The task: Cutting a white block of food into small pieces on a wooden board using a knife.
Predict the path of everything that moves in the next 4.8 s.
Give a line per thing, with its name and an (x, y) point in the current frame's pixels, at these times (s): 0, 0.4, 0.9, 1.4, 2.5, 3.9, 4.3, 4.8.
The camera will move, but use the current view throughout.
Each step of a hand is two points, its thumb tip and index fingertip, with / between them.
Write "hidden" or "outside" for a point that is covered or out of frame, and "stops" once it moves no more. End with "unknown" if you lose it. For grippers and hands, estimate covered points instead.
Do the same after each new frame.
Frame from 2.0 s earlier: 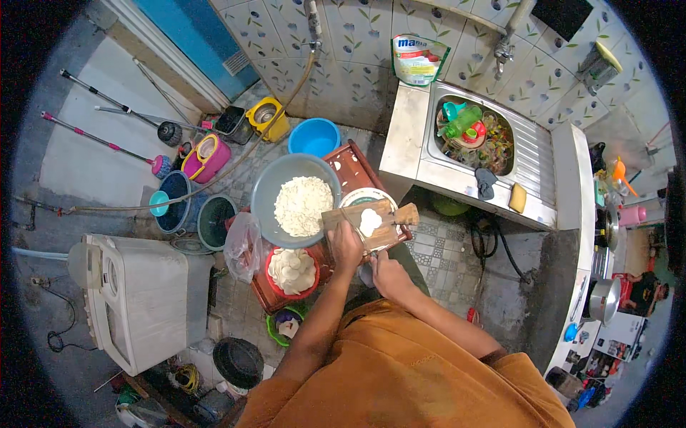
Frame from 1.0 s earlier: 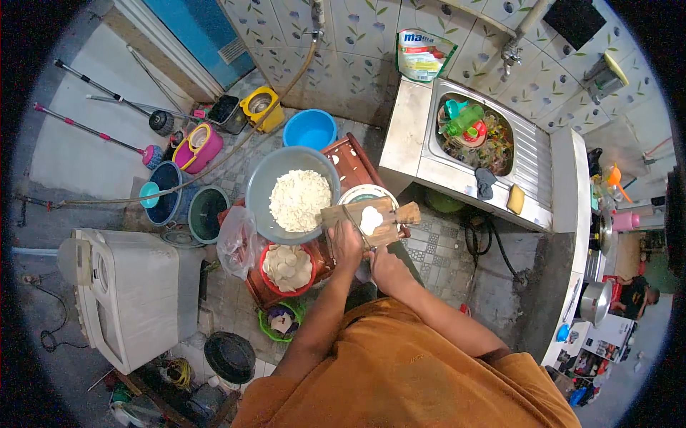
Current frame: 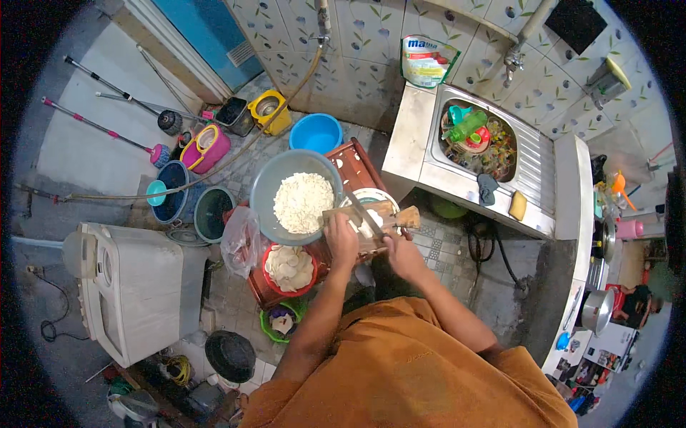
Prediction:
kitchen knife: (366, 216) (408, 218) (402, 211) (400, 227) (407, 197) (405, 229) stops
left hand: (348, 221)/(347, 218) (345, 217)/(343, 215) (372, 242)/(364, 229) (377, 240)/(367, 228) (375, 237)/(367, 228) (380, 238)/(371, 228) (385, 234)/(376, 227) (385, 228)/(371, 211)
right hand: (390, 238)/(393, 242) (432, 226)/(435, 227) (427, 204)/(429, 206) (421, 224)/(421, 225) (431, 196)/(436, 196) (427, 232)/(429, 234) stops

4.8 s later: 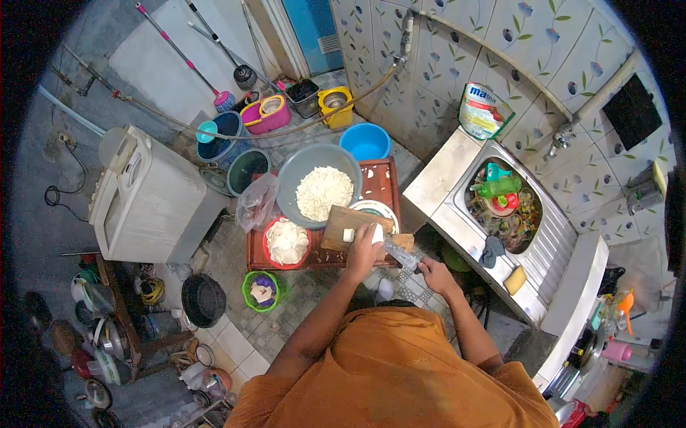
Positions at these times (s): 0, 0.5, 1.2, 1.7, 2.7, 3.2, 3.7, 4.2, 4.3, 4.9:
kitchen knife: (402, 257) (402, 256) (402, 245) (403, 256) (415, 241) (339, 288) (317, 262) (316, 255) (317, 250) (315, 248)
stack of white food slices: (377, 234) (378, 233) (371, 232) (370, 241) (365, 236) (293, 258) (302, 234) (296, 231) hidden hidden
left hand: (381, 243)/(375, 223) (382, 241)/(377, 222) (378, 234)/(371, 224) (375, 247)/(368, 237) (370, 239)/(360, 229) (297, 264)/(293, 259) (300, 238)/(302, 225) (298, 245)/(297, 237) (294, 241)/(292, 235) (304, 250)/(305, 232)
right hand: (420, 265)/(422, 267) (420, 264)/(423, 267) (425, 258)/(428, 261) (425, 265)/(428, 269) (433, 262)/(434, 265) (363, 301)/(370, 305) (325, 282)/(332, 280) (318, 275)/(325, 274) (317, 269)/(325, 267) (317, 267)/(323, 264)

